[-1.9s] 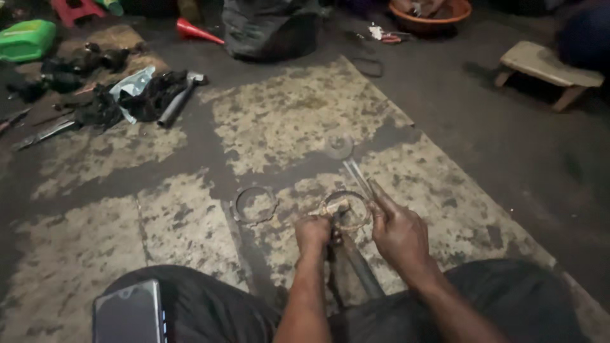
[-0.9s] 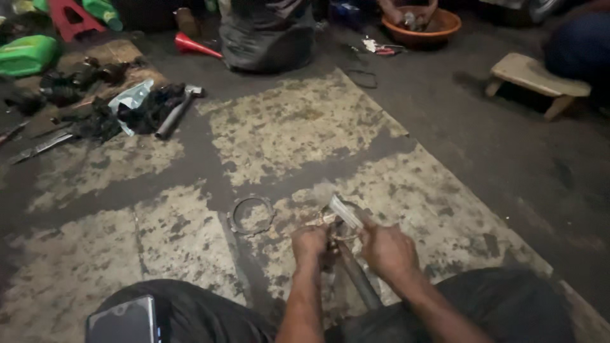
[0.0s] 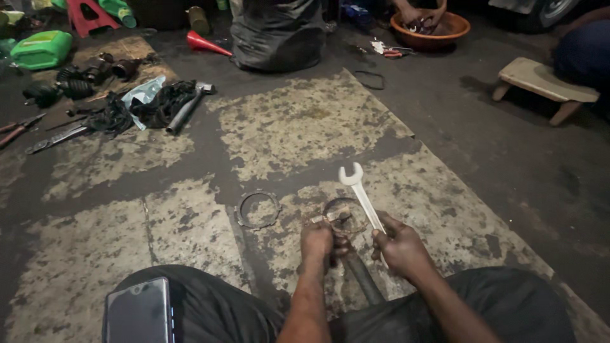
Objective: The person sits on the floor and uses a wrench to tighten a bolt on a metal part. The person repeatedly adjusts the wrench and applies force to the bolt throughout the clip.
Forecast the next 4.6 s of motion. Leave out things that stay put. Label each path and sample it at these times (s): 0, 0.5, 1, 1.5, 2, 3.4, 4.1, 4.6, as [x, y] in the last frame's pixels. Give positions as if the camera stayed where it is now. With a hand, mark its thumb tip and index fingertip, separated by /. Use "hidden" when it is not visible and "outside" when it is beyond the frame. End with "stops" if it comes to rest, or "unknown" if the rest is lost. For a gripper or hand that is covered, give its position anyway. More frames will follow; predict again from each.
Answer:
silver open-end wrench: [367, 205] [351, 228] [349, 207] [369, 187] [349, 224] [365, 189] [353, 196] [362, 191]
left hand: [327, 220]/[336, 227] [328, 219]/[324, 227] [324, 223]/[321, 225] [325, 226]/[328, 230] [327, 225]/[329, 236] [328, 221]/[319, 226] [328, 219]/[329, 227] [326, 224]/[326, 229]
right hand: [374, 232]/[378, 216] [366, 240]/[359, 225] [366, 232]/[366, 213] [382, 227]/[381, 211] [365, 234]/[361, 217] [375, 218]/[378, 194] [369, 225]/[369, 200] [373, 225]/[375, 197]

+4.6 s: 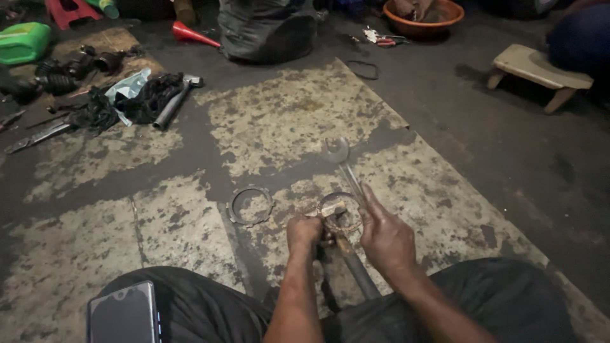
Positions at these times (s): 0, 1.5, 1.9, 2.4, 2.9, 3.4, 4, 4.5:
silver open-end wrench: [354, 185] [351, 193] [348, 218] [348, 198] [353, 222] [350, 216] [351, 189] [343, 207]
right hand: [366, 220]/[367, 191] [366, 221]/[363, 202] [366, 239]/[362, 224] [370, 223]/[367, 210] [364, 237]/[361, 220] [366, 235]/[361, 218] [373, 223]/[369, 197] [364, 232]/[356, 215]

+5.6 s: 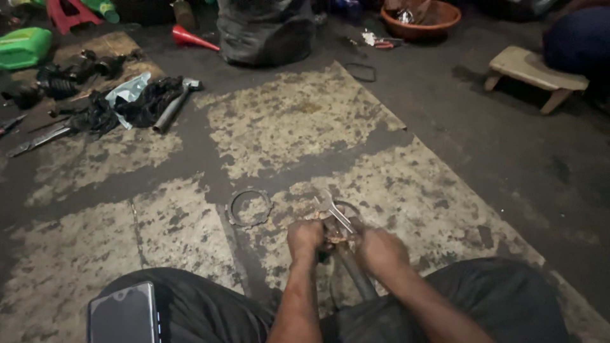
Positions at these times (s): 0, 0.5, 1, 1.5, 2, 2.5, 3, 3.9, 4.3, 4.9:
silver open-end wrench: [342, 219] [347, 199] [351, 183] [343, 218] [355, 186] [367, 207] [373, 207] [373, 201] [376, 184] [352, 213]
rusty toothed metal ring: [339, 222] [339, 220] [339, 216] [338, 227] [340, 221] [336, 221] [352, 221] [346, 220] [340, 215] [338, 217]
left hand: [317, 224]/[317, 231] [318, 223]/[319, 230] [316, 221]/[319, 228] [316, 223]/[313, 226] [315, 224]/[313, 229] [316, 218]/[319, 230] [332, 234]/[336, 228] [326, 221]/[329, 225] [324, 217]/[327, 227] [319, 219]/[318, 227]
right hand: [359, 239]/[353, 218] [365, 224]/[364, 210] [364, 212]/[363, 192] [364, 236]/[355, 216] [370, 219]/[370, 199] [380, 222]/[377, 214] [365, 226]/[366, 226] [365, 216]/[372, 211] [380, 211]/[378, 194] [368, 232]/[365, 233]

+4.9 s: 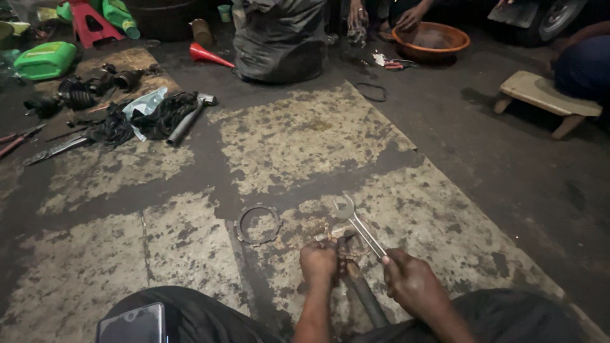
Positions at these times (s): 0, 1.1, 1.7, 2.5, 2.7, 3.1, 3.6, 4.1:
silver open-end wrench: [368, 237] [373, 229] [377, 216] [372, 227] [373, 214] [370, 222] [382, 214] [364, 245]
right hand: [385, 259]/[381, 259] [394, 259]/[391, 254] [386, 242]/[387, 245] [380, 254]/[379, 236] [389, 251]/[390, 231] [382, 248]/[383, 247] [387, 248]/[390, 227] [376, 266]/[371, 238]

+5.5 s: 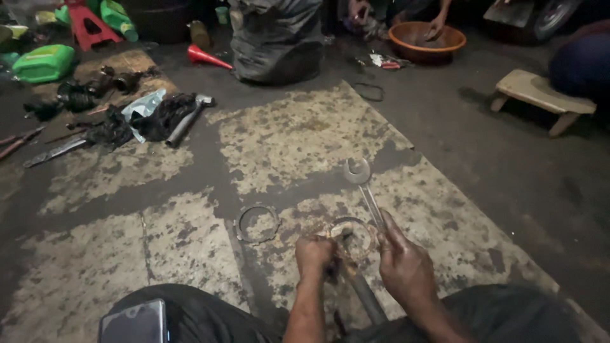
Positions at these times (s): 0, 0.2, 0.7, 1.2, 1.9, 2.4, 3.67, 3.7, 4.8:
silver open-end wrench: [373, 209] [356, 242] [367, 218] [360, 228] [375, 208] [359, 241] [365, 209] [358, 220] [357, 238]
right hand: [386, 246]/[387, 220] [371, 264]/[365, 243] [382, 250]/[381, 224] [376, 256]/[375, 246] [389, 243]/[389, 215] [377, 265]/[370, 244] [381, 250]/[383, 243] [379, 251]/[384, 251] [370, 258]/[367, 235]

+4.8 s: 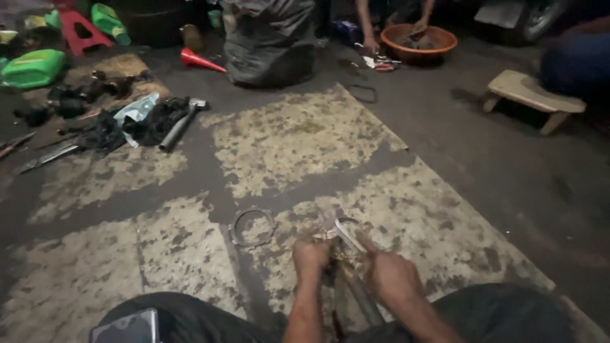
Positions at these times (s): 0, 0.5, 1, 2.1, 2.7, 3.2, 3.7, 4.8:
silver open-end wrench: [351, 238] [353, 215] [397, 231] [403, 211] [354, 225] [367, 207] [357, 212] [374, 201]
rusty toothed metal ring: [347, 241] [346, 236] [348, 231] [344, 240] [347, 234] [348, 232] stops
left hand: [328, 240]/[319, 240] [329, 238]/[322, 241] [338, 243]/[338, 248] [324, 246]/[331, 251] [325, 239]/[325, 244] stops
right hand: [364, 257]/[361, 234] [367, 245]/[366, 235] [378, 238]/[382, 247] [400, 229]/[394, 217] [371, 252]/[371, 244] [378, 237]/[381, 221] [371, 244]/[370, 234] [383, 231]/[388, 214]

